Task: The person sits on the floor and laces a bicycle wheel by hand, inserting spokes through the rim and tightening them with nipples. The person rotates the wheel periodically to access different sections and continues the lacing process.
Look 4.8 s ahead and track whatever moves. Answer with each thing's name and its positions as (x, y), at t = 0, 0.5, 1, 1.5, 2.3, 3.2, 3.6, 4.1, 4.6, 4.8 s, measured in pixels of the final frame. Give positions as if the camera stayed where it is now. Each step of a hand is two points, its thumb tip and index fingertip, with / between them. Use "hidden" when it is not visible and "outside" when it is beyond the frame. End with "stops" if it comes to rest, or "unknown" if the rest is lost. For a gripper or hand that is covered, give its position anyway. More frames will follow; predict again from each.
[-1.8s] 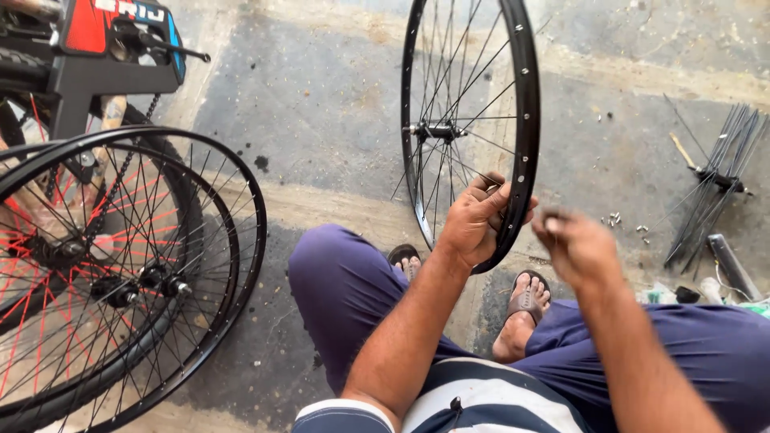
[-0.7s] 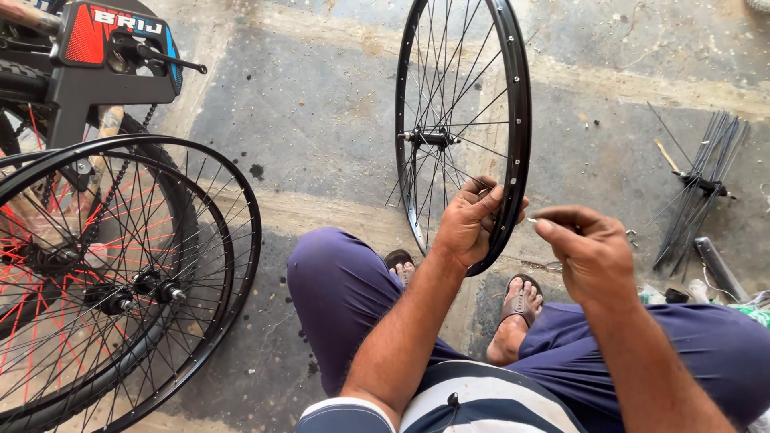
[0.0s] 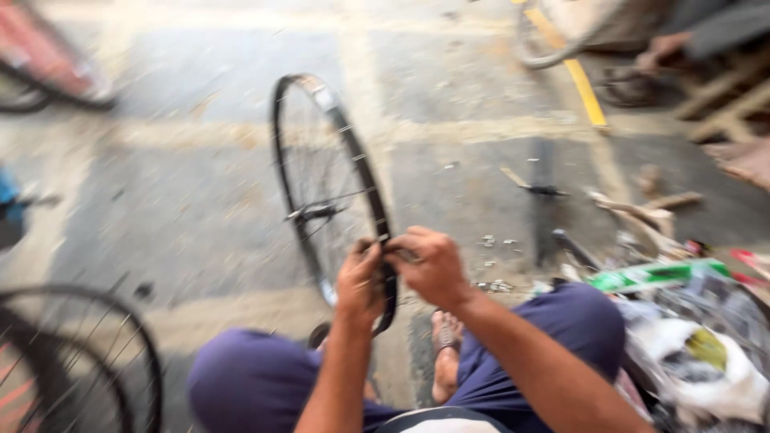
left hand: (374, 246)/(372, 240) (363, 253)/(368, 238) (375, 249)/(374, 240) (386, 247)/(381, 237) (391, 247)/(387, 235) (399, 257)/(403, 243) (400, 251)/(407, 249) stops
right hand: (388, 253)/(389, 244) (383, 251)/(378, 235) (391, 244)/(391, 225) (365, 170)/(374, 187) (373, 170)/(380, 185) (374, 173)/(381, 187) (374, 174)/(382, 189) (375, 173)/(384, 190) stops

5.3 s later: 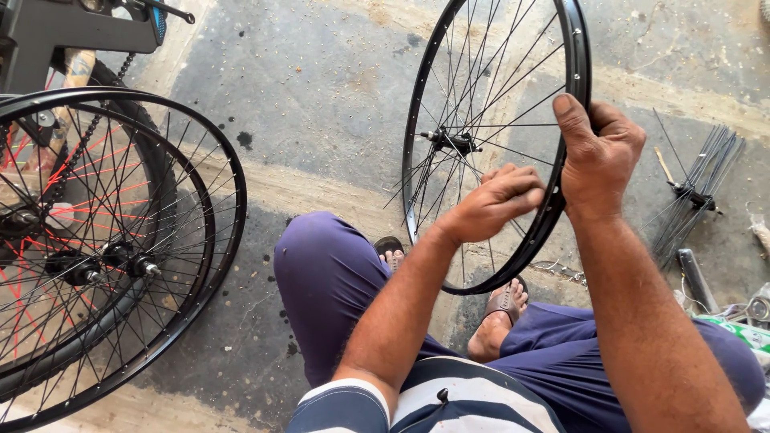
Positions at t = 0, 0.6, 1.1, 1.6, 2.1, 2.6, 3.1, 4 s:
handful of small silver spoke nipples: hidden hidden hidden (558, 216) (556, 281) (557, 256) hidden hidden
left hand: (543, 205)/(548, 203) (543, 200)/(545, 206) (504, 208)/(494, 200) (521, 205)/(520, 193) (523, 204)/(519, 192) (524, 203)/(519, 193) (526, 201)/(522, 193) (530, 197)/(529, 187)
right hand: (563, 98)/(562, 127) (563, 99)/(561, 126) (566, 86)/(567, 116) (570, 187)/(562, 186) (562, 262)/(550, 255) (567, 261)/(561, 249) (544, 227)/(549, 218) (557, 111)/(565, 118)

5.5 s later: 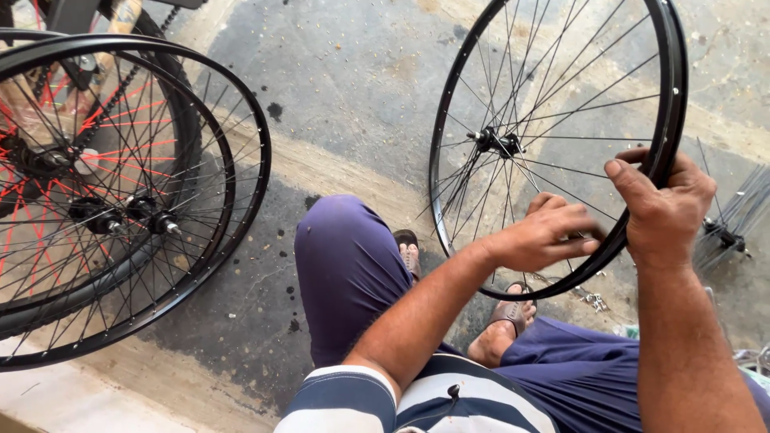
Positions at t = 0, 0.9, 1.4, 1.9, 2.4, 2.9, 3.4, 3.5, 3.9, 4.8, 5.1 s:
black spoked bicycle wheel: (551, 130) (550, 129) (545, 133) (542, 126) (524, 125) (535, 125) (541, 128) (543, 128) (543, 128) (553, 124) (554, 123)
left hand: (596, 253)/(597, 245) (593, 251)/(592, 244) (589, 243)/(588, 236) (516, 176)/(508, 166) (457, 172)/(450, 169) (495, 209)/(476, 213) (530, 235)/(528, 225) (528, 235)/(533, 225) (511, 229)/(490, 204) (461, 175)/(456, 170) (513, 204)/(510, 209)
right hand: (614, 164)/(621, 164) (609, 159)/(617, 159) (601, 153)/(611, 149) (595, 141)/(604, 142) (568, 140)/(580, 137) (588, 129)/(596, 129) (603, 109)/(611, 117) (612, 98)/(615, 118) (606, 111)/(610, 128) (621, 115)/(629, 125) (624, 114)/(632, 121)

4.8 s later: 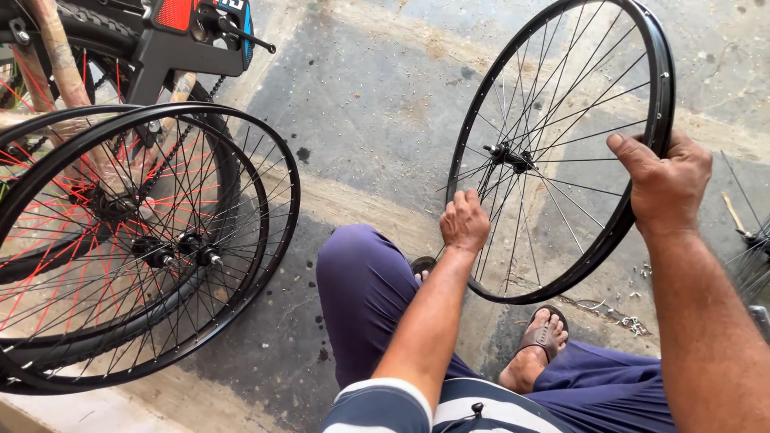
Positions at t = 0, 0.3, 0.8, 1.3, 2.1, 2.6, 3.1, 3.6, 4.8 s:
black spoked bicycle wheel: (557, 149) (556, 149) (553, 153) (542, 152) (539, 155) (537, 148) (538, 148) (536, 156) (536, 160)
handful of small silver spoke nipples: hidden hidden hidden (607, 316) (606, 308) (609, 295) hidden hidden hidden
left hand: (476, 203)/(471, 198) (528, 227)/(526, 232) (556, 252)/(555, 241) (574, 222)/(568, 215) (568, 221)/(564, 215) (570, 216)/(566, 211) (569, 217)/(566, 210) (574, 219)/(573, 219) (576, 233)/(590, 213)
right hand: (616, 137)/(626, 145) (620, 136)/(629, 141) (668, 162)/(641, 172) (617, 302)/(600, 294) (621, 293)/(607, 288) (614, 286)/(611, 275) (589, 238)/(590, 230) (590, 236)/(601, 209) (589, 252)/(601, 208)

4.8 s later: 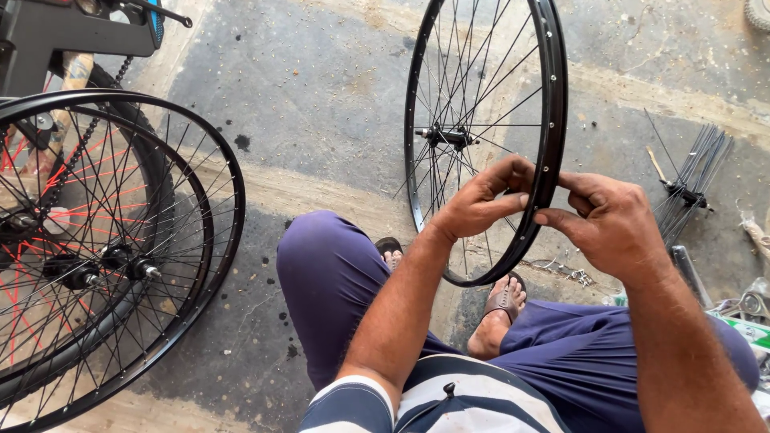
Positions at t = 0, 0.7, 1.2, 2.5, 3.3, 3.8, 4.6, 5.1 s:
black spoked bicycle wheel: (481, 130) (479, 127) (480, 130) (483, 129) (488, 121) (496, 122) stops
handful of small silver spoke nipples: hidden hidden hidden hidden hidden (571, 224) (569, 247) (567, 262)
left hand: (524, 200)/(536, 179) (526, 199)/(537, 182) (526, 205)/(530, 198) (528, 203)/(531, 205) (501, 187)/(496, 185) (520, 194)/(515, 183) (523, 191)/(514, 186) (524, 188)/(517, 183)
right hand: (538, 217)/(546, 173) (538, 216)/(546, 171) (534, 221)/(542, 180) (534, 216)/(542, 176) (549, 183)/(561, 149) (578, 193)/(570, 191) (564, 241)/(558, 244) (570, 235)/(564, 229)

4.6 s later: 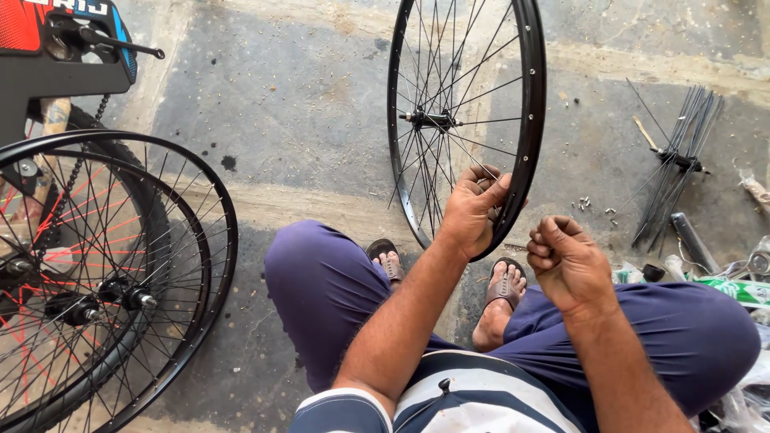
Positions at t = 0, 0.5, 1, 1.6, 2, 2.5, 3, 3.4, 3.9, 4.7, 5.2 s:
black spoked bicycle wheel: (464, 111) (466, 108) (462, 110) (462, 106) (463, 107) (465, 104) (462, 110) (471, 111) (463, 130) stops
handful of small silver spoke nipples: (556, 226) (556, 242) hidden hidden hidden hidden hidden hidden hidden hidden hidden
left hand: (503, 176)/(495, 172) (503, 173)/(497, 168) (500, 170)/(496, 165) (507, 168)/(502, 168) (508, 167)/(503, 167) (514, 166)/(509, 168) (519, 177)/(508, 188) (543, 199)/(536, 186) (556, 211)/(548, 195) (545, 202)/(543, 190) (551, 209)/(550, 187)
right hand: (551, 221)/(546, 224) (555, 214)/(549, 209) (526, 203)/(527, 194) (519, 193)/(522, 186) (522, 192)/(526, 185) (530, 191)/(537, 188) (534, 195)/(535, 162) (556, 203)/(555, 168) (577, 213)/(576, 174) (563, 219)/(564, 173) (559, 209)/(559, 170)

